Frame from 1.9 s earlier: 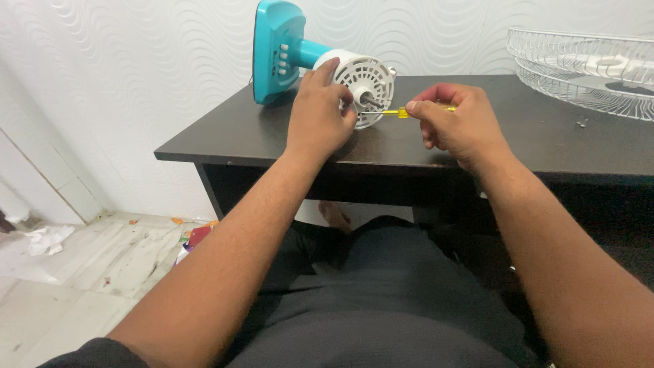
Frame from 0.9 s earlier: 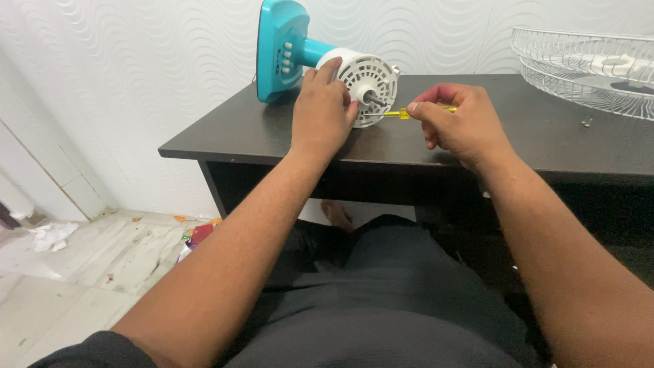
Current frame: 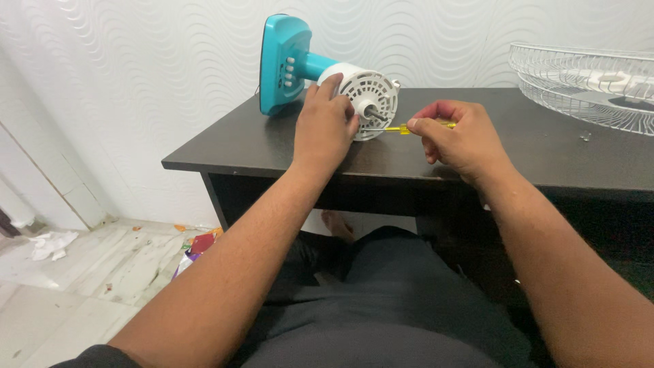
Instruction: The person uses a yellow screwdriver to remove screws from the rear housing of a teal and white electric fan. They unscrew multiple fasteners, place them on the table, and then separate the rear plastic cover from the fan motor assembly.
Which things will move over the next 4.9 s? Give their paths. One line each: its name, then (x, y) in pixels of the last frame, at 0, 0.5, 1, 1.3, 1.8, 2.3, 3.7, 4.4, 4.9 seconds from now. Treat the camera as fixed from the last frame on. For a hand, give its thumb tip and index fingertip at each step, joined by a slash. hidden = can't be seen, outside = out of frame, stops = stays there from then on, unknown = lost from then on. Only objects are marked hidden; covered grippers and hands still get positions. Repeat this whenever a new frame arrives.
left hand: (355, 120)/(348, 117) (352, 125)/(351, 117) (355, 121)/(347, 121) (355, 125)/(354, 113) (353, 125)/(350, 119) (353, 122)/(351, 115) (356, 116)/(347, 117) (409, 107)/(404, 105) (404, 117)/(405, 103)
right hand: (412, 122)/(413, 128) (412, 122)/(412, 128) (412, 124)/(413, 130) (411, 125)/(412, 131) (412, 124)/(413, 130) (410, 122)/(411, 129) (411, 137)/(410, 134) (418, 108)/(411, 116) (426, 104)/(420, 110)

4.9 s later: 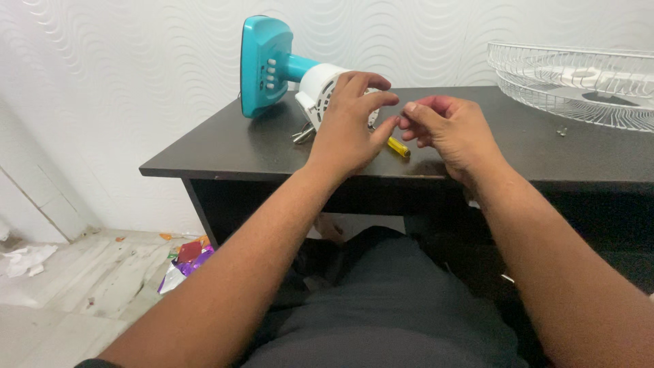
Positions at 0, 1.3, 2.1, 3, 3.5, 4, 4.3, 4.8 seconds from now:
yellow screwdriver: (395, 145) (395, 145) (395, 145) (390, 143) (410, 116) (404, 120) (404, 123) (404, 139)
white fan motor assembly: (329, 97) (329, 97) (329, 97) (361, 111) (355, 113) (343, 91) stops
small metal screw: (401, 113) (560, 143) hidden hidden hidden hidden hidden hidden
left hand: (390, 120)/(391, 106) (366, 143)/(373, 119) (368, 144)/(375, 119) (362, 131)/(376, 77) (376, 112)/(371, 73) (344, 59)/(320, 43) (348, 67)/(314, 43) (354, 73)/(313, 46)
right hand: (412, 106)/(407, 112) (531, 165)/(553, 153) (512, 145)/(540, 146) (399, 143)/(413, 131) (411, 121)/(427, 124) (409, 121)/(420, 122) (406, 121)/(417, 117) (398, 144)/(394, 137)

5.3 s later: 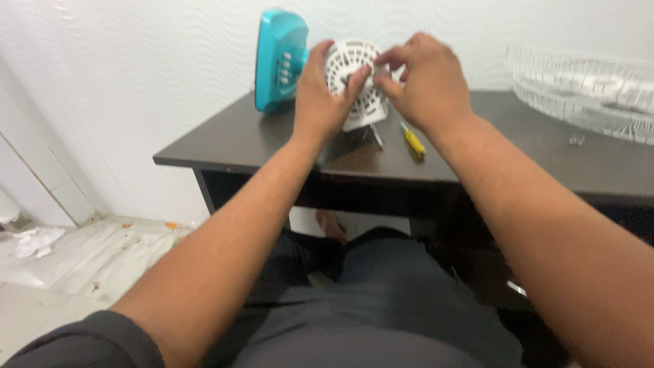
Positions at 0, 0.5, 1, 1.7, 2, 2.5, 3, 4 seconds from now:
white fan motor assembly: (355, 83) (353, 85) (354, 86) (349, 107) stops
small metal screw: hidden (371, 73) (430, 102) (503, 138) (533, 153) (532, 148) hidden hidden
left hand: (367, 72)/(327, 42) (369, 75)/(328, 44) (367, 76)/(328, 47) (351, 120)/(305, 85) (350, 133)/(304, 80) (349, 140)/(306, 81) stops
right hand: (379, 79)/(381, 68) (372, 79)/(381, 76) (425, 97)/(431, 94) (528, 159)/(548, 149) (490, 173)/(519, 175) (475, 153)/(509, 157) (493, 142)/(525, 152) (572, 155)/(598, 160)

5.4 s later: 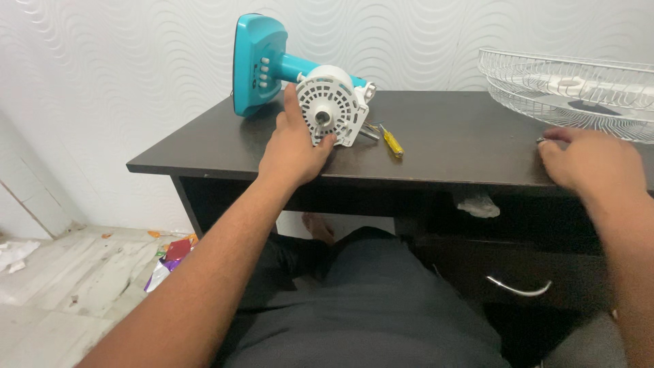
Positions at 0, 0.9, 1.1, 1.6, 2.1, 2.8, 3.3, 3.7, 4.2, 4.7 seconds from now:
yellow screwdriver: (391, 141) (394, 140) (391, 132) (410, 84) (407, 86) (426, 95) (404, 69) (405, 86) (388, 86) (361, 87)
white fan motor assembly: (330, 106) (331, 108) (326, 109) (327, 108) (348, 84) (363, 89) (357, 92) (352, 92) (342, 99) (348, 118)
left hand: (330, 141)/(285, 83) (312, 129)/(290, 92) (326, 138)/(286, 96) (322, 107)/(284, 79) (353, 79)/(341, 33) (371, 83)/(347, 45) (369, 87)/(339, 48) (361, 85)/(331, 51) (350, 103)/(328, 57) (349, 135)/(329, 80)
right hand: (552, 149)/(564, 141) (395, 149)/(416, 134) (401, 130)/(415, 128) (418, 95)/(415, 81) (407, 84)/(408, 72) (435, 85)/(425, 101) (423, 42)/(424, 67) (411, 70)/(409, 90) (390, 80)/(387, 99) (365, 85)/(383, 79)

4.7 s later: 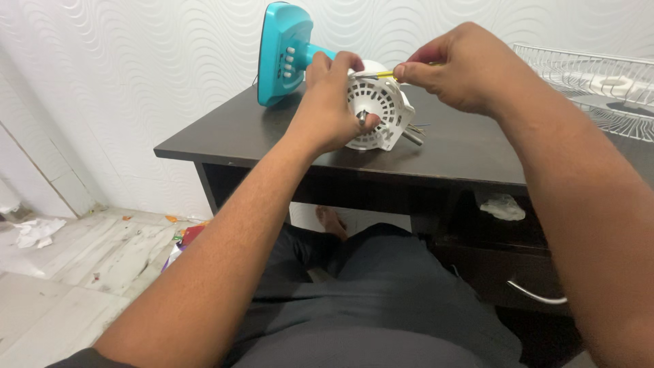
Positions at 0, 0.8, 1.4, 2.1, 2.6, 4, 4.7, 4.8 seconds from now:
yellow screwdriver: (392, 74) (380, 60) (425, 109) (414, 109) (413, 96) (400, 120) (407, 115) (403, 119)
white fan motor assembly: (375, 107) (373, 106) (358, 108) (359, 107) (347, 104) (346, 107) stops
left hand: (375, 124)/(358, 67) (375, 122)/(344, 71) (357, 119)/(337, 71) (360, 116)/(345, 70) (345, 117)/(325, 71) (348, 116)/(303, 90) (332, 130)/(309, 102) (333, 131)/(307, 106)
right hand: (396, 73)/(415, 68) (389, 61)/(404, 50) (430, 111)/(433, 112) (417, 105)/(422, 120) (420, 95)/(422, 98) (365, 122)/(386, 121) (375, 130)/(392, 111) (373, 135)/(389, 114)

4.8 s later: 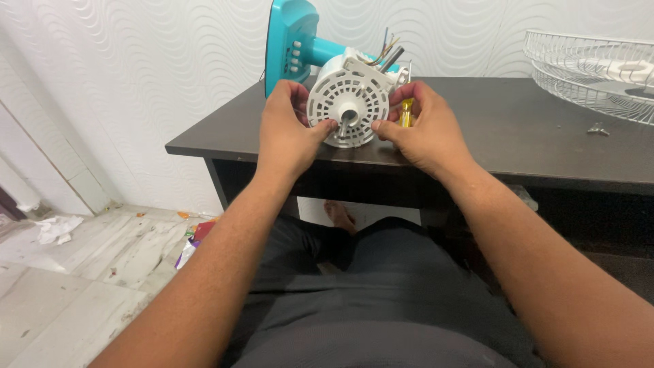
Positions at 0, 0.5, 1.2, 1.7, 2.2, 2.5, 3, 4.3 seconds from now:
yellow screwdriver: (407, 108) (405, 111) (404, 86) (409, 77) (391, 105) (396, 65) (414, 38) (426, 102)
left hand: (335, 124)/(308, 99) (329, 115)/(305, 88) (357, 127)/(355, 82) (367, 126)/(354, 79) (367, 123)/(352, 75) (366, 125)/(353, 79) (364, 123)/(347, 80) (321, 82)/(291, 96)
right hand: (376, 126)/(392, 104) (374, 124)/(389, 106) (402, 100)/(405, 84) (394, 80)/(402, 73) (377, 109)/(371, 94) (372, 75)/(376, 67) (412, 22)/(420, 28) (414, 106)/(420, 86)

